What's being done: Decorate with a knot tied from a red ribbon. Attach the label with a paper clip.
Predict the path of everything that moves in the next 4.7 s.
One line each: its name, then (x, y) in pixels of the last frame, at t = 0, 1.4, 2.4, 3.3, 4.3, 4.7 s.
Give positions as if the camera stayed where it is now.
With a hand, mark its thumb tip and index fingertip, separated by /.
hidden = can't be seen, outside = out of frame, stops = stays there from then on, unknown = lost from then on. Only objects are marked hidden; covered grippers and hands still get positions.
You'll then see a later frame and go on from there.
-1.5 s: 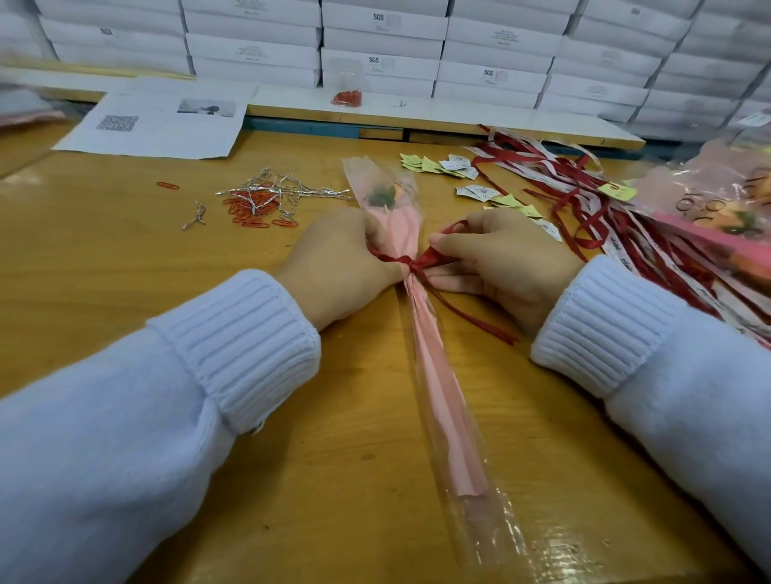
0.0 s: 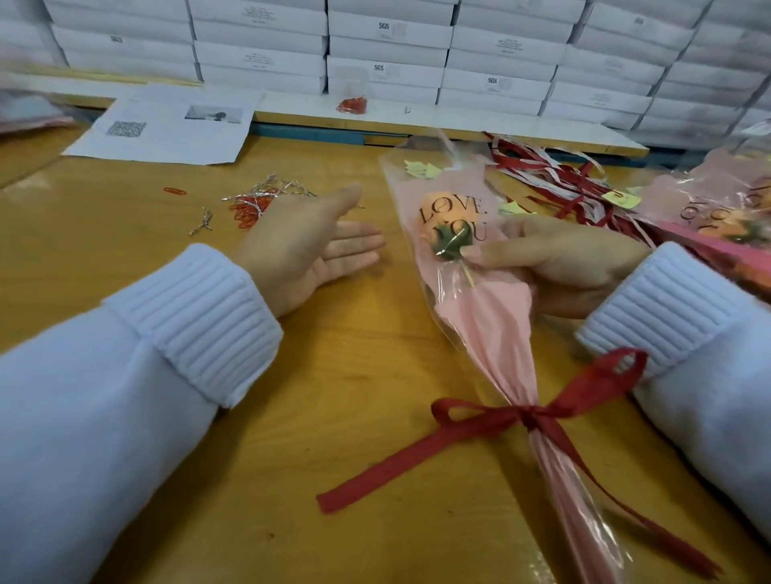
rose in pink and clear wrapper: (500, 343) (522, 417) (568, 433) (559, 436) (562, 435) (544, 421)
red ribbon bow: (530, 417) (689, 567) (753, 549) (742, 554) (757, 556) (745, 550)
yellow handwritten label: (516, 210) (516, 210) (516, 210) (520, 217) (494, 206) (427, 210)
left hand: (364, 186)/(356, 207) (383, 244)/(399, 232) (412, 246)/(405, 269) (412, 245)/(402, 267) (413, 246)/(403, 266) (396, 229)/(410, 245)
right hand: (457, 272)/(437, 277) (441, 274)/(428, 296) (510, 218)/(525, 216) (497, 212)/(502, 203) (498, 197)/(490, 182) (423, 231)/(417, 225)

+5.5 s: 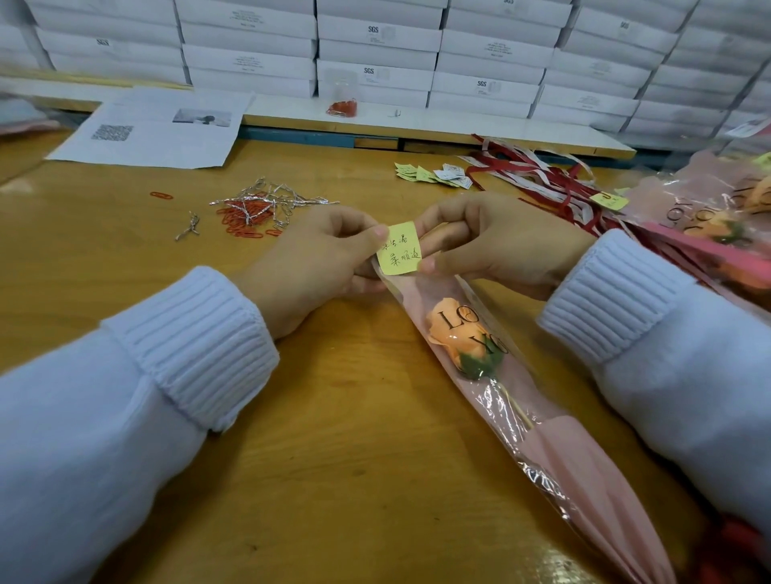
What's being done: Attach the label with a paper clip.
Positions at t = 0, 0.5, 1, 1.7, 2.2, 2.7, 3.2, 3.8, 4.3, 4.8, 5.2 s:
rose in pink and clear wrapper: (532, 427) (534, 425) (547, 432) (545, 438) (545, 440) (549, 441) (551, 442) (545, 438) (535, 428) (542, 436) (545, 444)
yellow handwritten label: (399, 248) (401, 242) (409, 243) (412, 225) (412, 233) (413, 237) (411, 240) (407, 254) (402, 252) (403, 252) (409, 257)
left hand: (388, 227)/(397, 244) (388, 217)/(403, 237) (398, 216)/(409, 237) (410, 237)/(413, 246) (413, 263)/(414, 249) (409, 251)/(411, 253) (405, 227)/(414, 244) (398, 228)/(404, 250) (396, 218)/(405, 231) (397, 215)/(404, 234) (407, 220)/(417, 242)
right hand: (421, 275)/(404, 251) (425, 250)/(402, 212) (412, 208)/(410, 230) (422, 182)/(417, 192) (420, 206)/(414, 203) (422, 211)/(412, 208) (417, 218)/(414, 203) (409, 228)/(404, 223) (407, 228)/(403, 229) (409, 225)/(398, 221) (410, 226)/(404, 228)

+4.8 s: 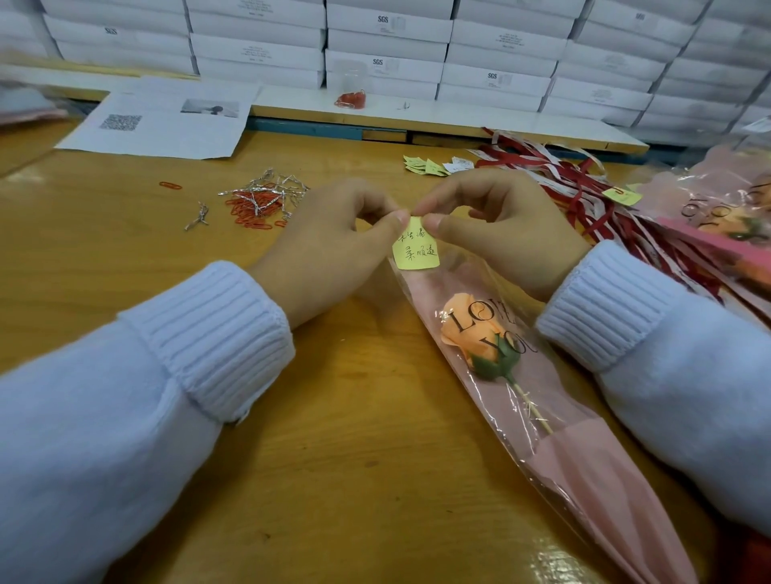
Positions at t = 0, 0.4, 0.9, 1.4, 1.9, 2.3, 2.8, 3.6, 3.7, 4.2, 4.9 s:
rose in pink and clear wrapper: (554, 431) (557, 439) (560, 439) (562, 447) stops
red paper clip: hidden hidden hidden hidden hidden hidden hidden hidden hidden (259, 209) (373, 206)
left hand: (409, 207)/(415, 226) (420, 212)/(429, 234) (412, 214)/(420, 223) (412, 220)/(409, 222) (411, 228)/(411, 230) (409, 238)/(413, 239) (405, 240)/(411, 238) (270, 214)/(266, 210) (269, 214)/(264, 206) (265, 198)/(262, 204) (363, 200)/(390, 190)
right hand: (421, 217)/(410, 213) (422, 217)/(416, 219) (425, 221)/(415, 218) (423, 222)/(416, 223) (426, 220)/(415, 221) (423, 228)/(413, 228) (420, 233)/(413, 235) stops

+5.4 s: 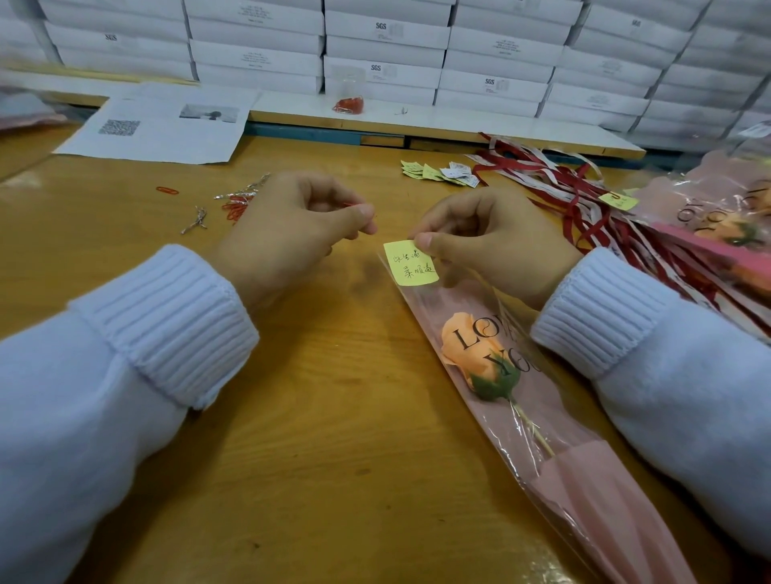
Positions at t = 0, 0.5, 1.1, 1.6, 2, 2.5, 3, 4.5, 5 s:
red paper clip: (367, 220) (368, 227) (340, 206) (346, 214) (362, 220) (379, 224) (389, 237) (401, 236) (406, 239)
left hand: (373, 204)/(378, 206) (368, 219)/(375, 214) (359, 216)/(364, 221) (343, 204)/(365, 235) (359, 214)/(378, 225) (371, 207)/(389, 217) (396, 214)/(392, 218) (406, 239)/(394, 233) (401, 235)/(421, 220)
right hand: (416, 238)/(410, 242) (414, 239)/(410, 244) (414, 240)/(409, 245) (414, 242)/(408, 246) (414, 241)/(408, 245) (412, 241)/(407, 245) (406, 239)/(402, 240) (410, 232)/(409, 217) (412, 229)/(410, 218)

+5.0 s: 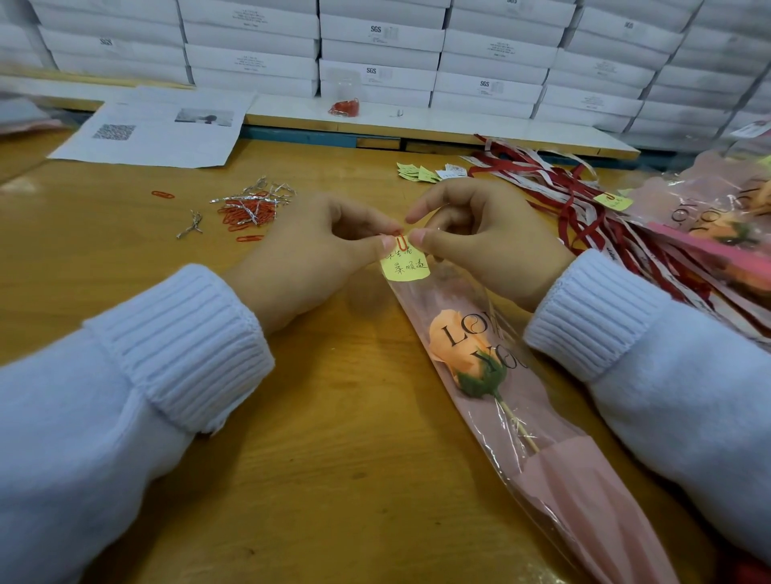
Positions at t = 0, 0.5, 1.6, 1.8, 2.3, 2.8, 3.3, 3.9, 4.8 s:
rose in pink and clear wrapper: (542, 448) (547, 452) (551, 456) (549, 454) (548, 453) (549, 453) (551, 454) (559, 463) (548, 452)
red paper clip: (401, 242) (400, 247) (402, 247) (404, 250) (404, 251) (403, 254) (409, 251) (416, 258) (409, 250)
left hand: (396, 238)/(416, 223) (398, 240)/(407, 231) (408, 253)/(403, 240) (395, 255)/(401, 243) (401, 251)/(401, 240) (399, 253)/(399, 242) (398, 244)/(396, 233) (404, 248)/(400, 234) (395, 242)/(394, 230)
right hand: (407, 232)/(405, 220) (406, 235)/(402, 222) (401, 238)/(397, 226) (405, 235)/(401, 225) (402, 237)/(401, 231) (402, 238)/(403, 239) (407, 237)/(393, 236) (407, 247)/(406, 245) (406, 250)/(402, 241)

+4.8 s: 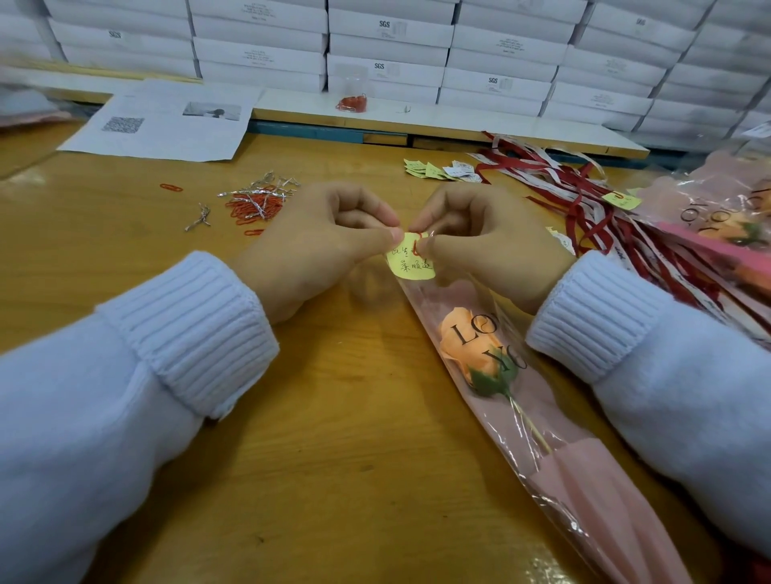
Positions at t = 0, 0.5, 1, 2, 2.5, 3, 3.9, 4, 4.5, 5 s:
rose in pink and clear wrapper: (554, 449) (558, 453) (559, 455) (528, 425) (474, 358) (470, 330) (432, 276) (440, 279) hidden hidden
red ribbon bow: hidden hidden hidden (726, 561) (552, 467) (498, 389) (444, 301) (455, 303) hidden hidden
yellow handwritten label: (411, 258) (414, 260) (414, 260) (399, 240) (329, 201) (364, 161) (258, 133) (268, 127) hidden hidden
red paper clip: (417, 246) (424, 248) (420, 248) (402, 227) (328, 189) (373, 153) (263, 124) (273, 118) hidden hidden
left hand: (404, 238)/(402, 225) (409, 237)/(405, 224) (411, 251)/(408, 235) (393, 220)/(392, 240) (310, 179)/(320, 185) (423, 236)/(429, 258) (390, 239)/(389, 226) (398, 231)/(399, 223) unknown
right hand: (414, 245)/(410, 237) (419, 240)/(424, 239) (423, 233)/(408, 230) (419, 210)/(415, 199) (423, 273)/(400, 253) (433, 263)/(410, 221) (415, 276)/(442, 282) (432, 285)/(451, 287) unknown

